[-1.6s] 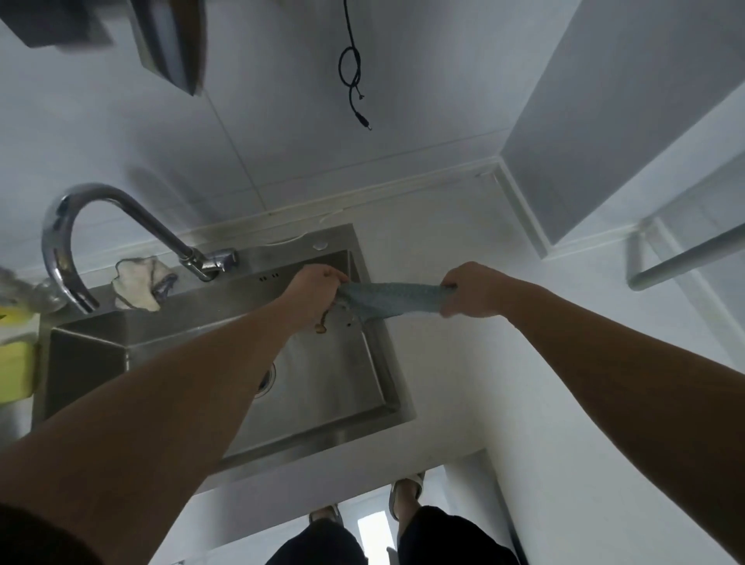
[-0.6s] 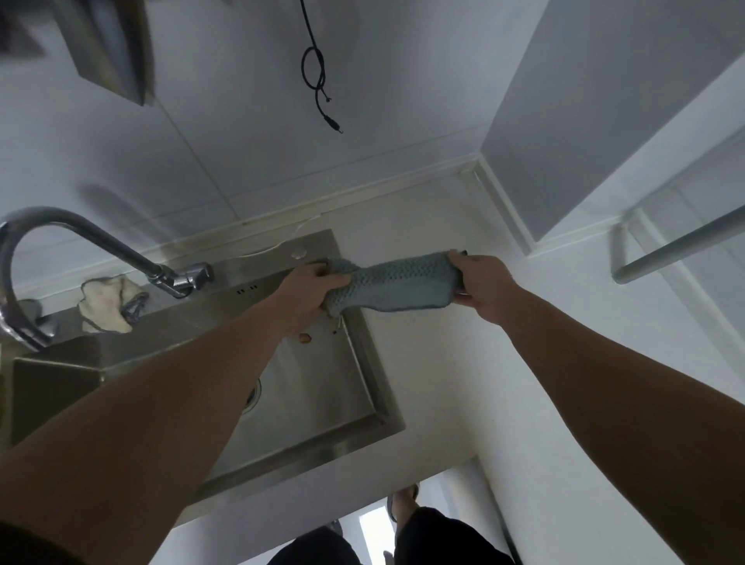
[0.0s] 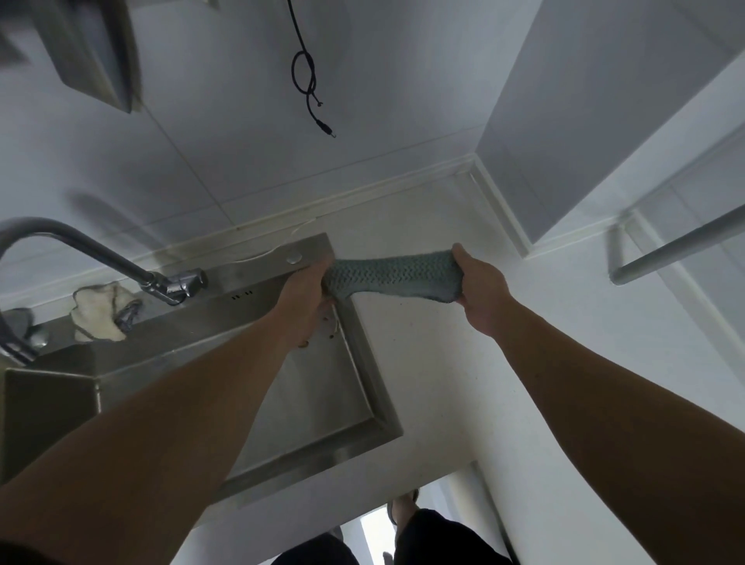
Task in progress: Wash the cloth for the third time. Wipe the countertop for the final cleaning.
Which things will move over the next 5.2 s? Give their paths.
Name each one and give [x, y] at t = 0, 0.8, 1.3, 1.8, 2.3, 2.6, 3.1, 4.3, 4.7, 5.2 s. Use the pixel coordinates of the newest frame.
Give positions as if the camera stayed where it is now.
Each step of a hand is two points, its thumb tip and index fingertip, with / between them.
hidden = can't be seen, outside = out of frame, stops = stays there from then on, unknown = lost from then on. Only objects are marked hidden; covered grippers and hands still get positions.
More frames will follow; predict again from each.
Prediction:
blue-green cleaning cloth: [393, 277] [390, 278] [391, 288] [348, 224] [394, 208] [363, 220] [456, 193] [384, 269] [468, 247] [418, 287]
left hand: [330, 258]/[340, 271] [375, 271]/[379, 272] [376, 275]/[383, 271] [320, 245]/[317, 239] [330, 242]/[322, 226] [344, 231]/[318, 224] [347, 235]/[322, 225] [356, 249]/[343, 242] [399, 287]/[378, 264] [393, 283]/[376, 265]
right hand: [449, 250]/[443, 262] [406, 269]/[397, 256] [410, 286]/[404, 284] [360, 255]/[367, 235] [371, 229]/[381, 203] [351, 252]/[343, 228] [432, 206]/[454, 185] [349, 310]/[353, 273] [443, 269]/[459, 237] [388, 323]/[401, 285]

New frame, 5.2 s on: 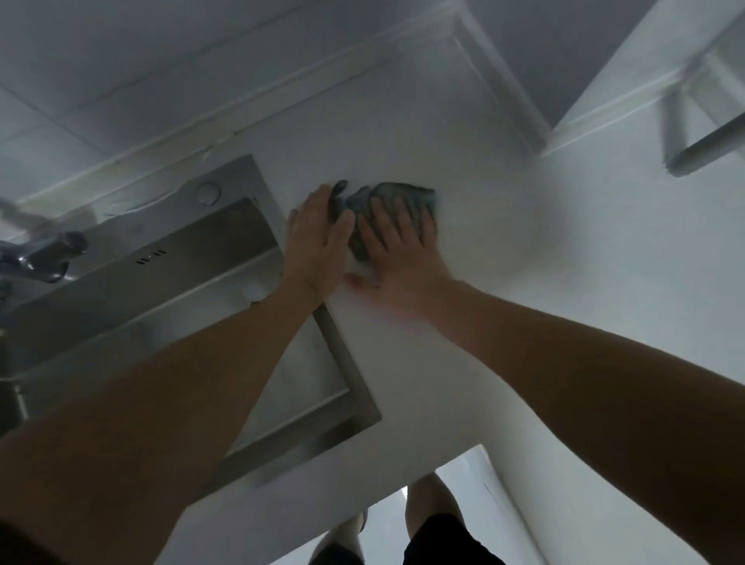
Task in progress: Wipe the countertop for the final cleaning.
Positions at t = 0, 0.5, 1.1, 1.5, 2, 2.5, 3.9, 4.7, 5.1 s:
blue-green cleaning cloth: [387, 213] [456, 239] [442, 272] [436, 378] [528, 278] [592, 169] outside outside [590, 291]
left hand: [344, 212]/[323, 189] [398, 279]/[384, 236] [396, 278]/[381, 235] [403, 291]/[393, 246] [472, 234]/[456, 197] [539, 199]/[512, 161] [558, 229]/[543, 182] [556, 229]/[548, 187] [550, 232]/[547, 200]
right hand: [346, 272]/[364, 215] [424, 290]/[437, 233] [393, 324]/[414, 264] [420, 420]/[404, 375] [495, 290]/[522, 247] [572, 179]/[603, 135] [701, 209]/outside [735, 235]/outside [533, 331]/[560, 284]

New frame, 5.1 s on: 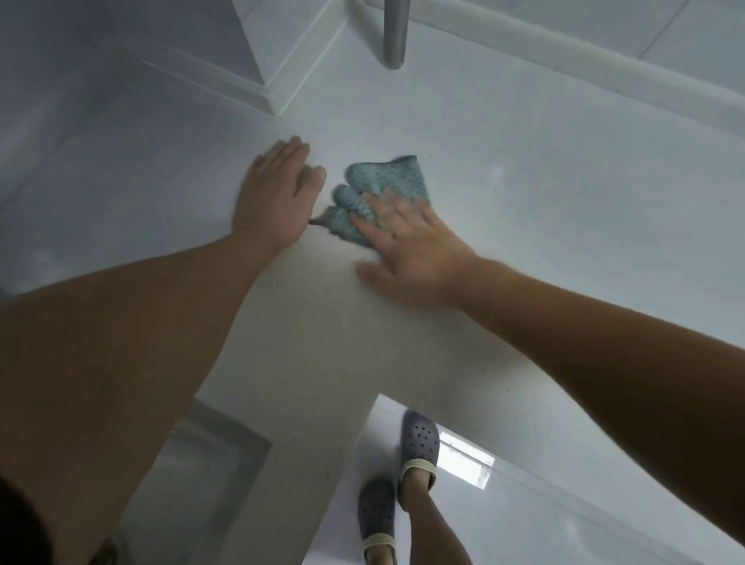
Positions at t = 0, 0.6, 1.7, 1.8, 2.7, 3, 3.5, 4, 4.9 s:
blue-green cleaning cloth: [377, 196] [365, 290] [529, 327] [526, 273] [721, 122] [589, 172] [586, 293] [649, 405] outside
left hand: [314, 169]/[302, 145] [336, 218]/[303, 182] [459, 215]/[427, 178] [469, 197]/[438, 163] [510, 157]/[475, 122] [512, 159]/[473, 128] [510, 186]/[488, 171] [561, 359]/[536, 311] [652, 225]/[611, 191]
right hand: [356, 261]/[359, 207] [323, 379]/[334, 305] [485, 409]/[489, 333] [485, 337]/[489, 275] [657, 138]/[684, 123] [540, 229]/[545, 182] [509, 356]/[533, 291] [562, 454]/[588, 387] [705, 321]/[721, 271]

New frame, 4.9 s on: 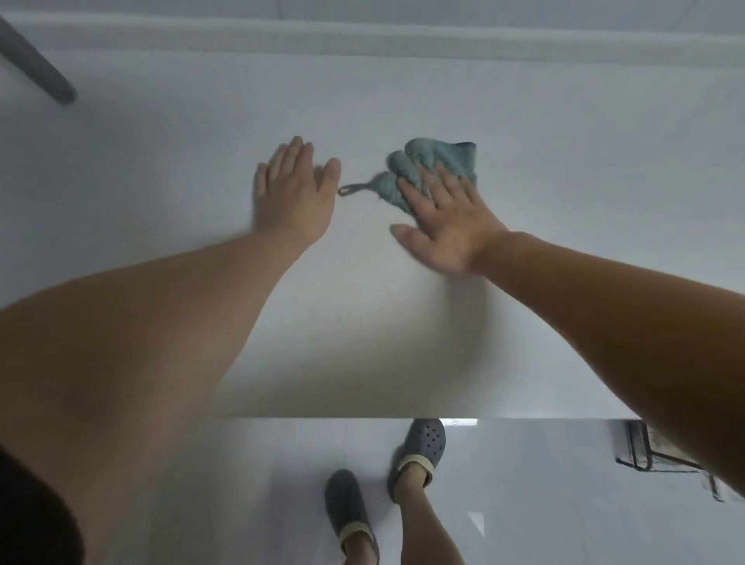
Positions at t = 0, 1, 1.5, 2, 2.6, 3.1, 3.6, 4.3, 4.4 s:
blue-green cleaning cloth: [428, 170] [452, 138] [470, 264] [550, 320] [519, 208] [513, 102] [567, 132] outside [704, 316]
left hand: [329, 164]/[304, 145] [334, 167]/[296, 143] [392, 242]/[369, 206] [449, 298]/[414, 255] [479, 208]/[428, 183] [476, 218]/[451, 181] [469, 224]/[445, 190] [569, 318]/[551, 264] [600, 330]/[578, 278]
right hand: [396, 225]/[406, 178] [406, 199]/[419, 150] [419, 339]/[432, 266] [485, 390]/[504, 318] [484, 272]/[481, 215] [483, 151]/[481, 109] [540, 176]/[539, 135] [671, 310]/[691, 269] [635, 359]/[647, 304]

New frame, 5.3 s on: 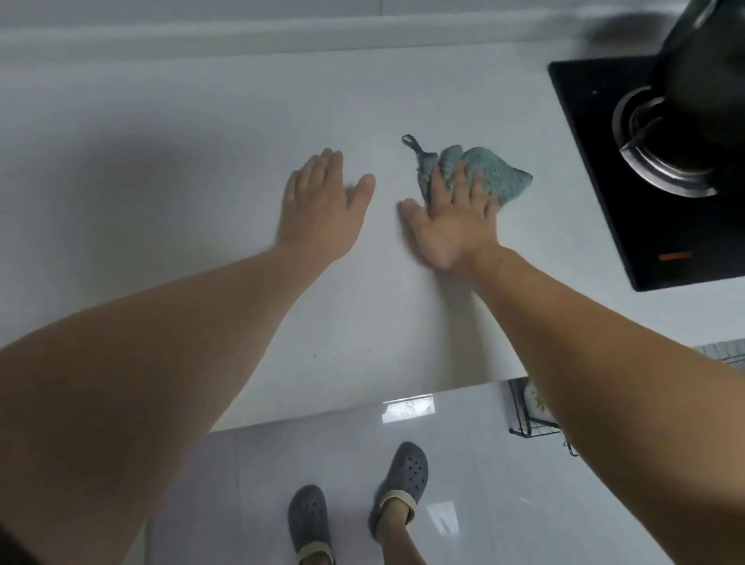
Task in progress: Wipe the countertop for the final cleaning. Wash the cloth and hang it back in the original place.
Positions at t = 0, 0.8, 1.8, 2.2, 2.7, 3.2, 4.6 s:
blue-green cleaning cloth: [471, 176] [501, 61] [571, 225] [472, 322] [208, 356] outside hidden
left hand: [362, 178]/[329, 155] [361, 174]/[321, 142] [383, 228]/[366, 192] [402, 295]/[389, 257] [109, 375]/[111, 333] outside unknown
right hand: [407, 203]/[433, 170] [449, 83]/[479, 63] [526, 259]/[549, 222] [401, 375]/[432, 316] [154, 456]/[177, 367] outside unknown

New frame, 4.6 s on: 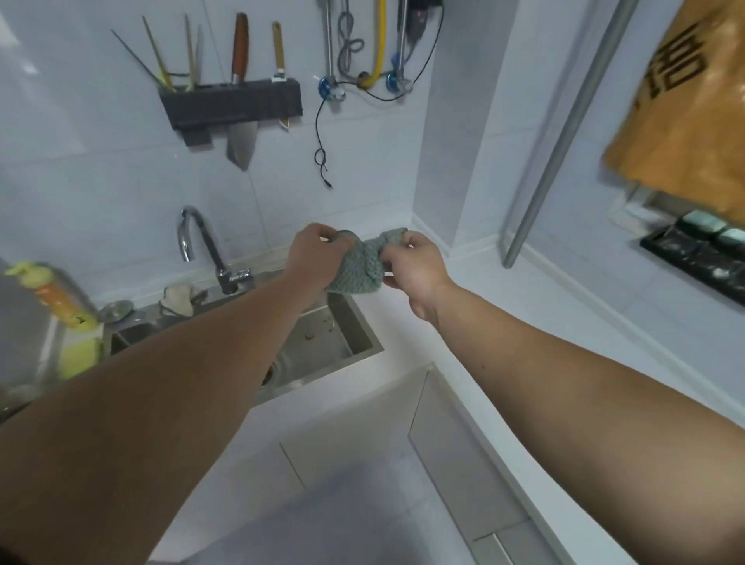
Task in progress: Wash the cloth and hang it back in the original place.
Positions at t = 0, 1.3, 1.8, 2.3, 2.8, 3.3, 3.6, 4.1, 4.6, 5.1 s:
blue-green cleaning cloth: [365, 262] [283, 273] [223, 306] [218, 302] [213, 312] [211, 324] [213, 325] [215, 320] [225, 316] [239, 326]
chrome faucet lever: [244, 277] [244, 277] [244, 277] [247, 269] [244, 266] [244, 266] [244, 266] [242, 266] stops
left hand: [350, 234]/[340, 235] [274, 259]/[279, 272] [215, 298]/[218, 302] [207, 304]/[210, 302] [204, 313]/[212, 308] [198, 321]/[206, 319] [198, 311]/[205, 315] [204, 317]/[216, 313] [227, 309]/[227, 312] [203, 322]/[204, 319]
right hand: [384, 258]/[385, 247] [294, 261]/[293, 249] [243, 270]/[250, 282] [247, 265]/[253, 274] [215, 299]/[215, 312] [212, 318]/[215, 317] [210, 319]/[212, 326] [239, 274]/[244, 276] [222, 313]/[216, 322] [238, 313]/[236, 319]

